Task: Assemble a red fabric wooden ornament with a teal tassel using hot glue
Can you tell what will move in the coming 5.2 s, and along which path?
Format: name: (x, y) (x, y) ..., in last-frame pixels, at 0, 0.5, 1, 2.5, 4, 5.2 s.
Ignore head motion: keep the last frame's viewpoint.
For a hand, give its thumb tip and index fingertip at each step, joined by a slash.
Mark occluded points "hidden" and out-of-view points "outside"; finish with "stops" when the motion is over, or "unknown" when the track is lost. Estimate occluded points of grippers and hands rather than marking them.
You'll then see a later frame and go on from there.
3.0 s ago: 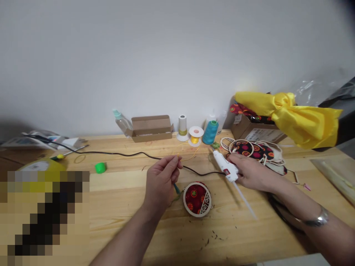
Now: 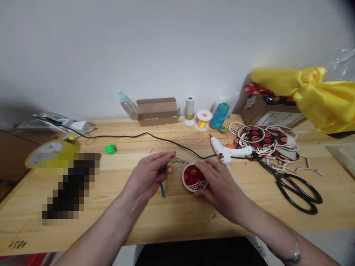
teal tassel: (162, 185) (175, 206) (179, 203) (166, 222) (167, 232) hidden
left hand: (174, 156)/(175, 155) (190, 171)/(193, 176) (191, 170)/(191, 171) (181, 186)/(183, 186) (184, 190)/(187, 197) (195, 196)/(197, 194)
right hand: (199, 190)/(193, 165) (200, 190)/(193, 165) (202, 185)/(196, 170) (202, 196)/(191, 163) (199, 190)/(193, 160) (200, 184)/(196, 153)

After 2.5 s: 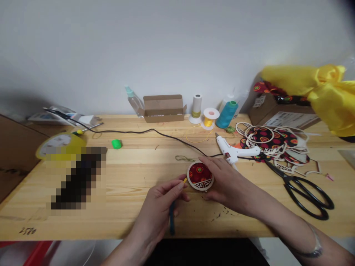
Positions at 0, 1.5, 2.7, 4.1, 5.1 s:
teal tassel: (172, 218) (172, 228) hidden hidden hidden
round wooden lattice frame: (200, 176) (201, 175) (205, 170) stops
left hand: (187, 182)/(188, 183) (189, 187)/(192, 194) (200, 193)/(203, 192) (196, 196)/(203, 199) (196, 196)/(201, 203)
right hand: (207, 194)/(197, 160) (204, 188)/(199, 157) (206, 182)/(202, 151) (206, 182)/(204, 152) (207, 181)/(209, 157)

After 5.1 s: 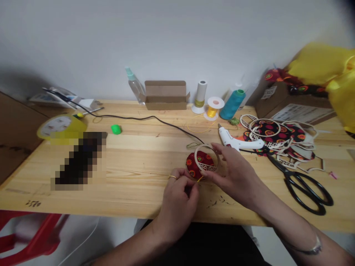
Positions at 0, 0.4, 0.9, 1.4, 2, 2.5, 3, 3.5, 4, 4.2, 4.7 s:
teal tassel: hidden hidden hidden hidden (197, 191) (196, 189) (196, 191) (188, 201) stops
round wooden lattice frame: (206, 159) (206, 162) (206, 162) (202, 166) stops
left hand: (193, 183)/(197, 190) (193, 183)/(196, 190) (192, 183)/(196, 188) (193, 181)/(198, 186) (192, 184)/(194, 178) (191, 183)/(194, 179) (189, 183)/(191, 177) (185, 178)/(187, 168) (189, 177)/(191, 155) stops
right hand: (205, 170)/(210, 146) (205, 173)/(208, 150) (204, 173)/(209, 150) (200, 177)/(204, 154) (200, 176)/(202, 153) (200, 176)/(200, 153) (209, 167)/(207, 151) (219, 169)/(211, 156) (217, 174)/(213, 153) (218, 173)/(214, 151) (214, 172)/(213, 151)

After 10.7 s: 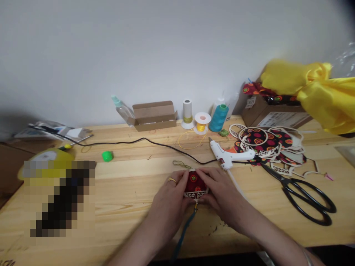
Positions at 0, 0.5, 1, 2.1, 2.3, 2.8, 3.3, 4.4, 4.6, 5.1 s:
left hand: (189, 194)/(192, 171) (186, 194)/(192, 173) (188, 195)/(192, 173) (192, 195)/(192, 173) (191, 195)/(192, 172) (192, 195)/(190, 171) (191, 196)/(192, 173) (183, 186)/(187, 192) (182, 186)/(182, 176) (188, 193)/(189, 169)

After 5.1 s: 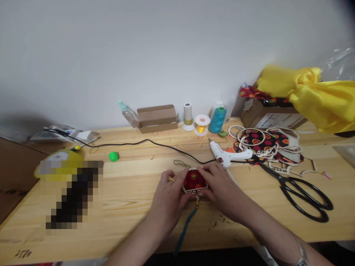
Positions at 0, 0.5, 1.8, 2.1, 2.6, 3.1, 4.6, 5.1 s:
right hand: (201, 190)/(195, 172) (200, 188)/(194, 170) (203, 172)/(206, 179) (203, 189)/(198, 173) (203, 190)/(196, 173) (205, 188)/(198, 177) (206, 169)/(209, 181) (205, 174)/(210, 177)

